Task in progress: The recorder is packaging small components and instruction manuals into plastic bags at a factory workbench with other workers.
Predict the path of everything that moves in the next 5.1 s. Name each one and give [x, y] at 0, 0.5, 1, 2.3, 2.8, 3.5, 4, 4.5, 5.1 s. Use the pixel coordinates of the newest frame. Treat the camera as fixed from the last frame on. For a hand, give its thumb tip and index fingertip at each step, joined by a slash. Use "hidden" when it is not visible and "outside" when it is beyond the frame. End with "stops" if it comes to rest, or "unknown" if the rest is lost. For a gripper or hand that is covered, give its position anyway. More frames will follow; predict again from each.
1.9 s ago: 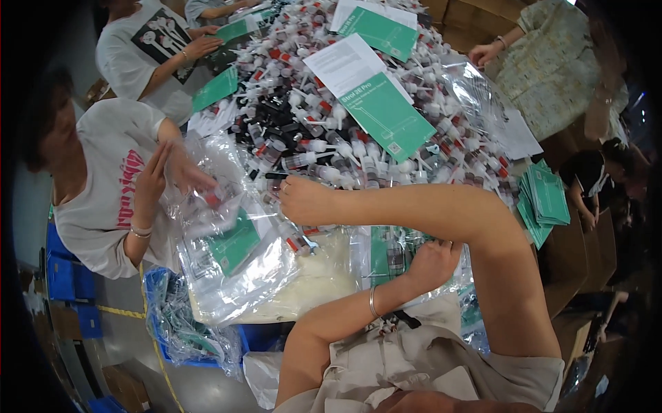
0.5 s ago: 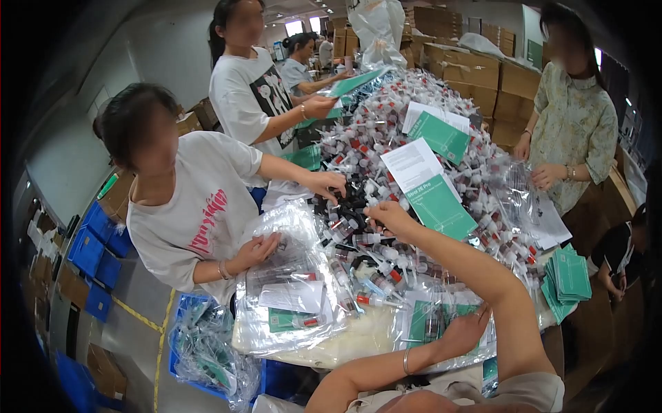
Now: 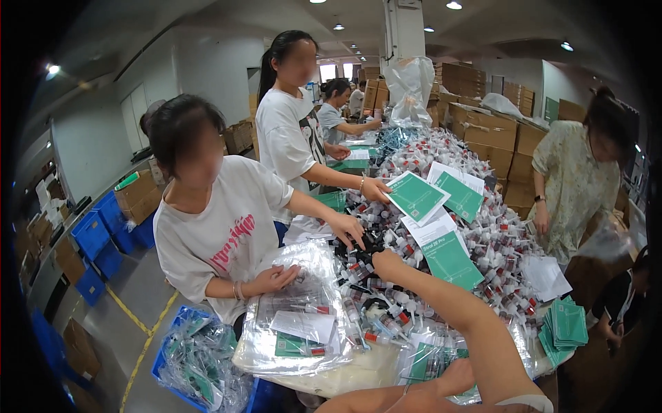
clear plastic bag with green manual and parts: [434, 360] [435, 358] [437, 360] [463, 353] [486, 355] hidden outside hidden hidden
left hand: [474, 377]/[476, 371] [477, 375]/[480, 369] [477, 374]/[476, 371] [459, 306]/[481, 268] [496, 288]/[518, 261] [571, 411]/[591, 358] unknown
right hand: [377, 269]/[380, 264] [380, 269]/[380, 259] [382, 264]/[380, 256] [506, 357]/[501, 336] [504, 302]/[512, 297] unknown

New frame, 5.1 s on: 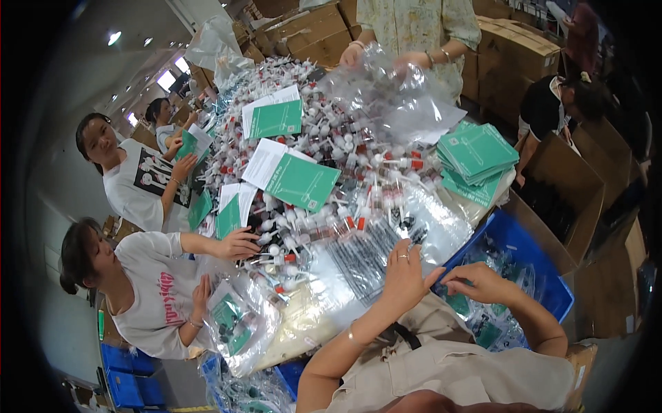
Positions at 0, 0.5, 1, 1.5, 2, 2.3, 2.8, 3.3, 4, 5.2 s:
empty clear plastic bag with black print: [385, 250] [388, 248] [390, 247] [397, 243] [400, 241] [397, 244] [380, 240] [386, 235] [388, 237] [387, 246]
left hand: [432, 266]/[418, 245] [419, 248]/[413, 241] [417, 249]/[413, 242] [397, 218]/[399, 201] [378, 208]/[383, 194] [385, 223]/[380, 207] [386, 266]/[369, 247] [377, 265]/[371, 250] [380, 267]/[377, 256] [374, 255]/[376, 265]
right hand: [451, 289]/[445, 285] [444, 228]/[443, 217] [436, 236]/[443, 222] [430, 216]/[432, 209] [431, 200]/[433, 202] [425, 224]/[426, 231] [373, 262]/[379, 263] [371, 262]/[377, 259] [370, 259]/[375, 262] [375, 250]/[388, 263]

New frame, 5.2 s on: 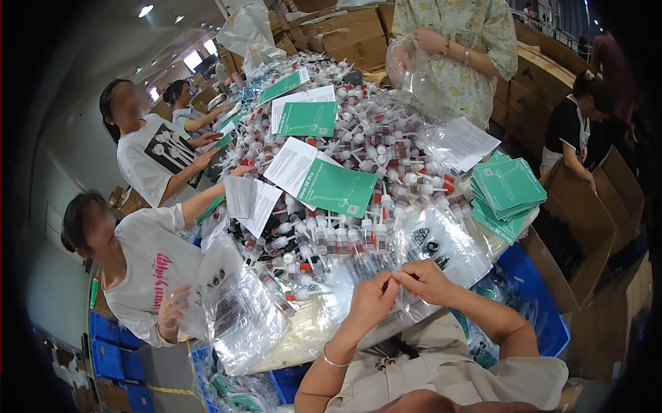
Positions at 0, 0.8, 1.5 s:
left hand: [393, 279]/[393, 288] [362, 278]/[370, 249] [377, 287]/[392, 256]
right hand: [397, 275]/[407, 289] [452, 279]/[459, 286] [421, 301]/[412, 276]

